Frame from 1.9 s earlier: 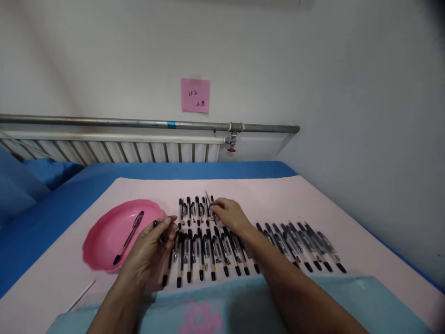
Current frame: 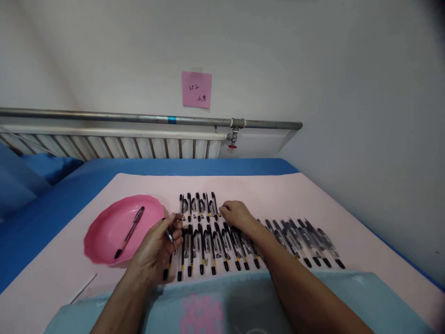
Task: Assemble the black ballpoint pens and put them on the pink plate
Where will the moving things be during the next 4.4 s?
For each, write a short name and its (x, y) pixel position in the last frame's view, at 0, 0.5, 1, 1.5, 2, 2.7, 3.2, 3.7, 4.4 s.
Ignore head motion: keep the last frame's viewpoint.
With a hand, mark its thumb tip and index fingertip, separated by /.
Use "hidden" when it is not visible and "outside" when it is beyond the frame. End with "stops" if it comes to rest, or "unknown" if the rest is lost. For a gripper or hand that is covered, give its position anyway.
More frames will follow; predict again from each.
clear and black pen cap: (169, 234) (177, 229) (218, 202) stops
black ballpoint pen with clear barrel: (130, 233) (130, 233) (130, 233) (130, 226) (232, 298) hidden hidden (276, 230) (234, 224)
clear and black pen cap: (139, 215) (139, 215) (139, 215) (135, 216) (224, 276) hidden hidden (244, 215) (207, 205)
left hand: (177, 215)/(182, 214) (182, 213)/(191, 210) unknown
right hand: (223, 207)/(221, 213) (183, 235)/(178, 234) (222, 203)/(221, 202) (222, 199)/(220, 202) (222, 286)/(217, 287) outside outside (256, 227)/(253, 233) (233, 225)/(231, 233)

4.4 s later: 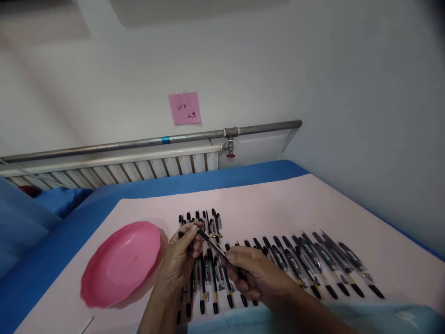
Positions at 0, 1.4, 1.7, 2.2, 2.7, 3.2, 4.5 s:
black ballpoint pen with clear barrel: (222, 256) (227, 219) (224, 222) (216, 224) stops
thin black ink refill: hidden (170, 228) (180, 230) (201, 238) (228, 218) hidden hidden
clear and black pen cap: (186, 239) (145, 246) (152, 244) (174, 241) (163, 238) (174, 240) (185, 241)
left hand: (197, 225)/(200, 223) (156, 222)/(157, 224) (162, 222)/(163, 224) (189, 224)/(191, 227) (180, 224)/(178, 223) (195, 228)/(191, 230) (199, 231)/(199, 229)
right hand: (226, 254)/(226, 263) (230, 219)/(228, 221) (228, 223)/(225, 223) (213, 236)/(210, 244) (231, 222)/(228, 224) (228, 219)/(224, 223) (231, 225)/(229, 229)

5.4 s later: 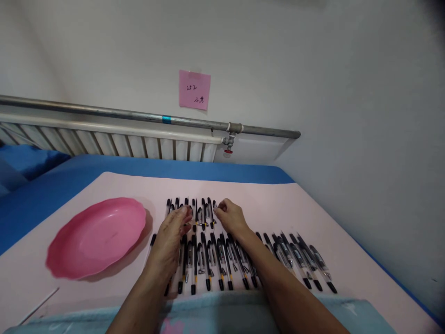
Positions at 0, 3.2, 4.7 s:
left hand: (184, 205)/(188, 207) outside outside
right hand: (217, 208)/(219, 210) outside outside

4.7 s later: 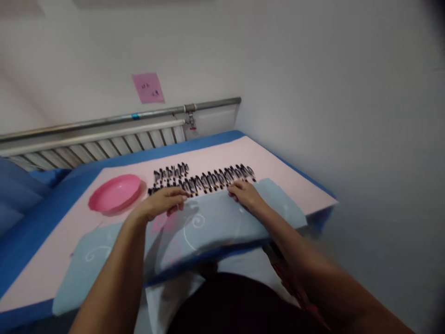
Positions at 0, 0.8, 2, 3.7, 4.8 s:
left hand: (187, 197)/(190, 197) (186, 184)/(190, 186) (169, 167)/(172, 170) (142, 165)/(106, 150) (150, 172)/(129, 159)
right hand: (229, 186)/(231, 192) (153, 147)/(153, 151) (174, 141)/(174, 145) (200, 148)/(210, 127) (201, 153)/(209, 137)

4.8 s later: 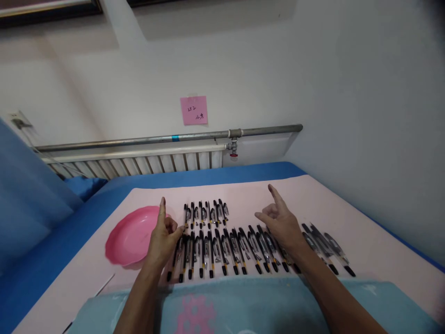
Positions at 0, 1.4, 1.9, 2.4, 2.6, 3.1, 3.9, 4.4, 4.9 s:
clear pen barrel with black ends: (185, 216) (185, 216) (186, 214) (213, 198) (225, 192) (222, 193) (194, 218) stops
thin black ink refill: hidden hidden hidden hidden hidden (187, 211) (163, 197) stops
left hand: (182, 224)/(160, 200) (186, 218)/(184, 215) (186, 217)/(184, 214) (207, 206)/(204, 198) (190, 209)/(190, 205) (186, 219)/(185, 220) (172, 202)/(170, 199) stops
right hand: (259, 210)/(271, 185) (225, 184)/(225, 189) (237, 185)/(238, 189) (212, 198)/(211, 205) (219, 194)/(220, 201) (218, 194)/(219, 202) (196, 223)/(194, 227) (195, 224)/(191, 227) (196, 224)/(196, 228)

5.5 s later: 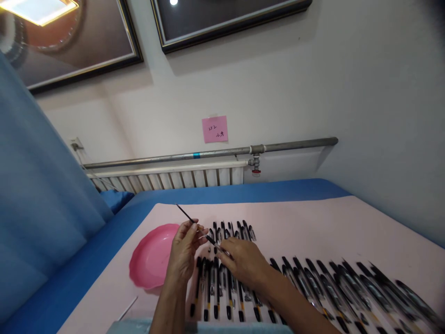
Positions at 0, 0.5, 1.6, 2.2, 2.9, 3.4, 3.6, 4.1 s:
clear pen barrel with black ends: (216, 246) (217, 247) (215, 250) (214, 248) (192, 235) (184, 239) (185, 240) (188, 241)
left hand: (196, 224)/(195, 221) (196, 223)/(195, 220) (196, 224)/(194, 222) (200, 225)/(199, 223) (191, 223)/(193, 223) (185, 223)/(187, 223) (187, 223)/(190, 224) (191, 225)/(193, 226)
right hand: (221, 251)/(223, 255) (221, 251)/(222, 255) (214, 253)/(217, 260) (216, 254)/(216, 263) (220, 240)/(215, 242) (208, 248)/(209, 251) (209, 248)/(210, 251) (208, 229)/(204, 231)

